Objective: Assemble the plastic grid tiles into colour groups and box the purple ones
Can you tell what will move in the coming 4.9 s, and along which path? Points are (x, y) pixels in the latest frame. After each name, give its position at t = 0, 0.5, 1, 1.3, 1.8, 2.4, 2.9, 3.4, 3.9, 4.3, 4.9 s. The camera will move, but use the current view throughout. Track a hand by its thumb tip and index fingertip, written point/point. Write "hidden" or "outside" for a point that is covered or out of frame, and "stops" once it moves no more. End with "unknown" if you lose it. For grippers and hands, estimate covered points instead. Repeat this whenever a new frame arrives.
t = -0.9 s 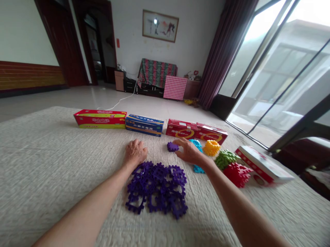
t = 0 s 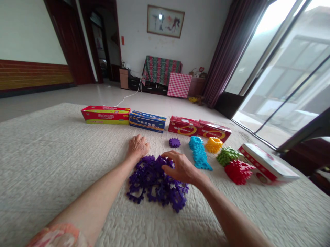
purple grid tile: (168, 163) (175, 153) (176, 155) (174, 157) (176, 160) (176, 140) stops
solid purple tile: hidden (161, 166) (161, 166) (161, 166) (161, 166) (161, 166) (161, 166) (165, 166) (172, 153) (173, 156) (176, 149)
right hand: (165, 166)/(161, 158) (178, 149)/(176, 148) (180, 154)/(178, 155) (178, 155)/(178, 159) (184, 163)/(173, 158) (181, 144)/(174, 137) (175, 158)/(169, 152) (168, 172)/(159, 164) (177, 152)/(173, 154) (177, 159)/(175, 152) (178, 154)/(175, 148)

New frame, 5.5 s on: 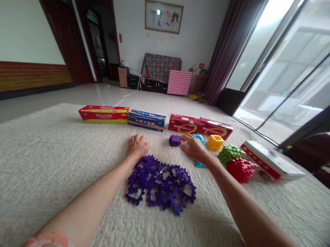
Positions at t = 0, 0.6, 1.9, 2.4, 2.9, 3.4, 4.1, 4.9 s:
purple grid tile: (183, 176) (185, 175) (182, 162) (181, 164) (175, 137) stops
purple frame tile: hidden hidden (177, 173) (177, 173) (177, 173) (177, 173) (182, 171) (180, 161)
right hand: (181, 146)/(177, 142) (187, 173)/(183, 171) (193, 170)/(183, 163) (188, 170)/(178, 162) (180, 142)/(174, 134) (178, 156)/(172, 151) (187, 167)/(185, 166) (184, 168)/(180, 161)

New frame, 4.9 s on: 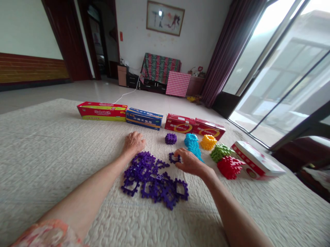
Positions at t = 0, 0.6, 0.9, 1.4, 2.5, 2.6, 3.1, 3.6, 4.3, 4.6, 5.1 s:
purple frame tile: (175, 158) (171, 136) stops
purple frame tile: (180, 189) (180, 189) (180, 189) (180, 189) (180, 182) (180, 182) (182, 181) (185, 183) (184, 174) (181, 170) (181, 165)
pile of purple grid tiles: (151, 179) (151, 179) (151, 179) (151, 179) (152, 179) (152, 180) (156, 180) (157, 181) (155, 179) stops
left hand: (143, 140)/(142, 137) (143, 140)/(142, 138) (143, 140)/(142, 138) (137, 145)/(140, 146) (139, 154)/(143, 153) (141, 155)/(145, 152) (146, 155)/(149, 152) (147, 155)/(149, 153) (138, 148)/(139, 146) stops
right hand: (178, 164)/(175, 158) (174, 137)/(171, 134) (176, 142)/(172, 138) (181, 173)/(175, 169) (179, 190)/(180, 176) (180, 190)/(180, 176) (181, 189)/(183, 173) (182, 187)/(181, 178) (188, 174)/(181, 164) (186, 174)/(180, 159) (181, 171)/(179, 160)

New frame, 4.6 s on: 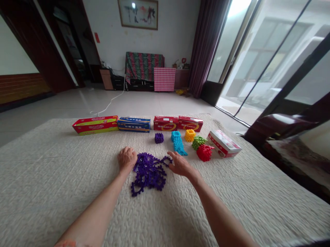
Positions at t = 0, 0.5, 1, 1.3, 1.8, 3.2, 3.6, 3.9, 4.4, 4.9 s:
purple frame tile: (167, 162) (167, 158) (159, 143) (159, 141) (158, 134) (158, 134) hidden hidden hidden hidden
right hand: (172, 164)/(167, 154) (168, 163)/(166, 154) (162, 147)/(158, 138) (163, 147)/(158, 137) (160, 152)/(155, 147) (164, 151)/(160, 141) (163, 148)/(159, 138) (163, 148)/(159, 139) (163, 149)/(159, 145) (157, 152)/(154, 149)

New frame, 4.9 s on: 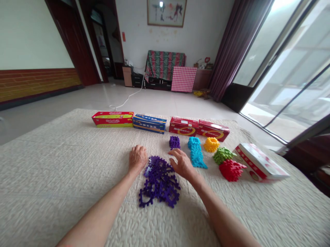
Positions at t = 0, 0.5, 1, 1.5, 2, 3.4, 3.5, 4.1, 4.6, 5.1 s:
purple grid tile: (161, 164) (161, 161) (175, 166) (176, 167) (175, 152) hidden hidden hidden hidden hidden
solid purple tile: hidden (154, 160) (154, 160) (154, 160) (154, 160) (172, 153) (175, 151) stops
right hand: (172, 159)/(168, 154) (163, 162)/(159, 157) (181, 170)/(174, 160) (183, 170)/(170, 162) (177, 155)/(173, 144) (172, 158)/(171, 149) (176, 157)/(175, 148) (177, 158)/(173, 153) (169, 173)/(163, 168) (170, 173)/(164, 172)

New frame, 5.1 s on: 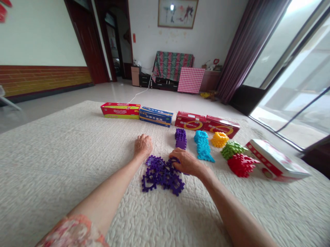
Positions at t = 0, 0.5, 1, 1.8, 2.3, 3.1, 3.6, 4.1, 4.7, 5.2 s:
purple grid tile: hidden hidden (162, 169) (163, 167) (167, 163) (172, 160) (174, 165) (181, 144) (180, 142) (180, 142)
right hand: (176, 163)/(170, 161) (166, 160)/(163, 157) (163, 163)/(160, 157) (162, 163)/(158, 163) (168, 157)/(163, 155) (177, 162)/(167, 157) (176, 169)/(171, 162) (184, 150)/(179, 138) (173, 154)/(166, 150) (151, 166)/(152, 156)

